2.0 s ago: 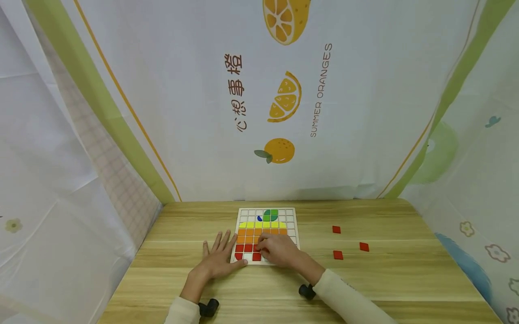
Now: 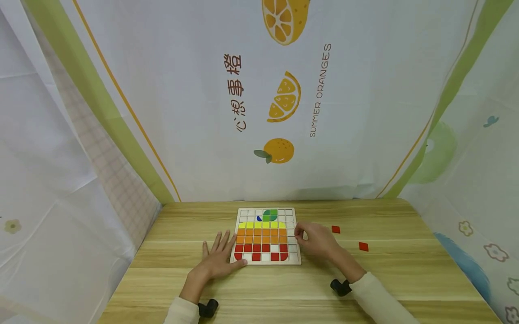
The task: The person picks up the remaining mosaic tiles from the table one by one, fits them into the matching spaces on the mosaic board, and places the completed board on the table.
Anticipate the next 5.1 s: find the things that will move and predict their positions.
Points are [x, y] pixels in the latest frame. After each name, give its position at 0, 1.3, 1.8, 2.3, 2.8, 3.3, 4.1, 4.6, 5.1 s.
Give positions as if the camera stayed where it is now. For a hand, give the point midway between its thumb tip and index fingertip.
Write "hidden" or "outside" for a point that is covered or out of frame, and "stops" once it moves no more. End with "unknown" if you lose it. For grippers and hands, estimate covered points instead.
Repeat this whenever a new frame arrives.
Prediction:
red square tile: [336, 229] [335, 229] [336, 229] [336, 230] [335, 231] [335, 231] [327, 231] [319, 232] [312, 234]
right hand: [294, 239] [330, 231] [333, 232] [333, 234] [333, 235] [332, 235] [325, 234] [318, 236] [311, 237]

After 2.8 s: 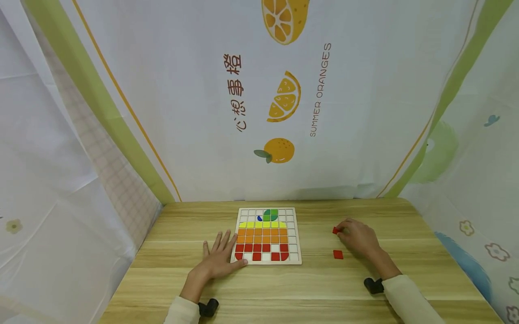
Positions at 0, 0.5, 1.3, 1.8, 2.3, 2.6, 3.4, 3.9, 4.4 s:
red square tile: [336, 230] [335, 230] [328, 230] [320, 232] [313, 233] [307, 235] [292, 238] [283, 240] [275, 248]
right hand: [334, 235] [333, 234] [325, 234] [318, 235] [311, 237] [305, 239] [290, 242] [281, 244] [273, 252]

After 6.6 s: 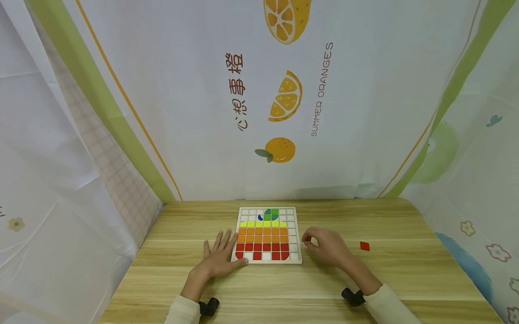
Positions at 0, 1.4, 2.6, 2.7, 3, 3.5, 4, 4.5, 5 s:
red square tile: hidden [337, 253] [336, 251] [335, 251] [333, 251] [327, 249] [318, 247] [306, 246] [294, 247]
right hand: [301, 245] [334, 259] [335, 257] [335, 257] [333, 256] [327, 253] [316, 252] [305, 251] [293, 252]

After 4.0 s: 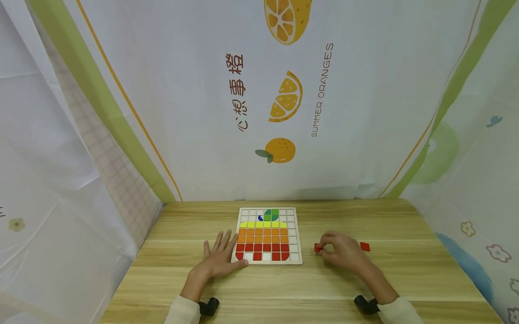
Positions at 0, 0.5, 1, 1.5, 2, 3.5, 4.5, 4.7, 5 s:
red square tile: [318, 248] [306, 247] [294, 247] [283, 248] [267, 250] [248, 256] stops
right hand: [317, 252] [305, 252] [293, 252] [279, 253] [266, 254] [247, 261] [248, 262] [252, 261] [265, 255]

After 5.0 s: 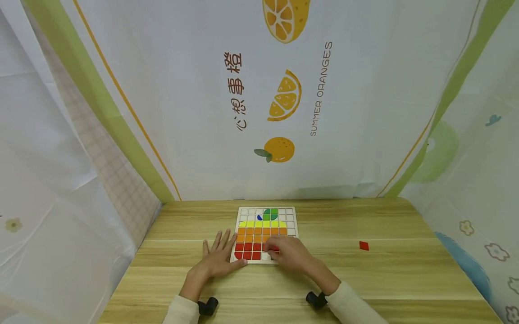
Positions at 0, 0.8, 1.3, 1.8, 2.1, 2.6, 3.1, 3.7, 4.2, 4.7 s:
red square tile: [363, 245] [363, 245] [363, 245] [363, 245] [362, 245] [362, 244] [353, 245] [330, 243] [309, 245] [287, 249]
right hand: [264, 254] [310, 245] [343, 241] [358, 251] [359, 252] [358, 253] [350, 251] [327, 250] [307, 251] [285, 253]

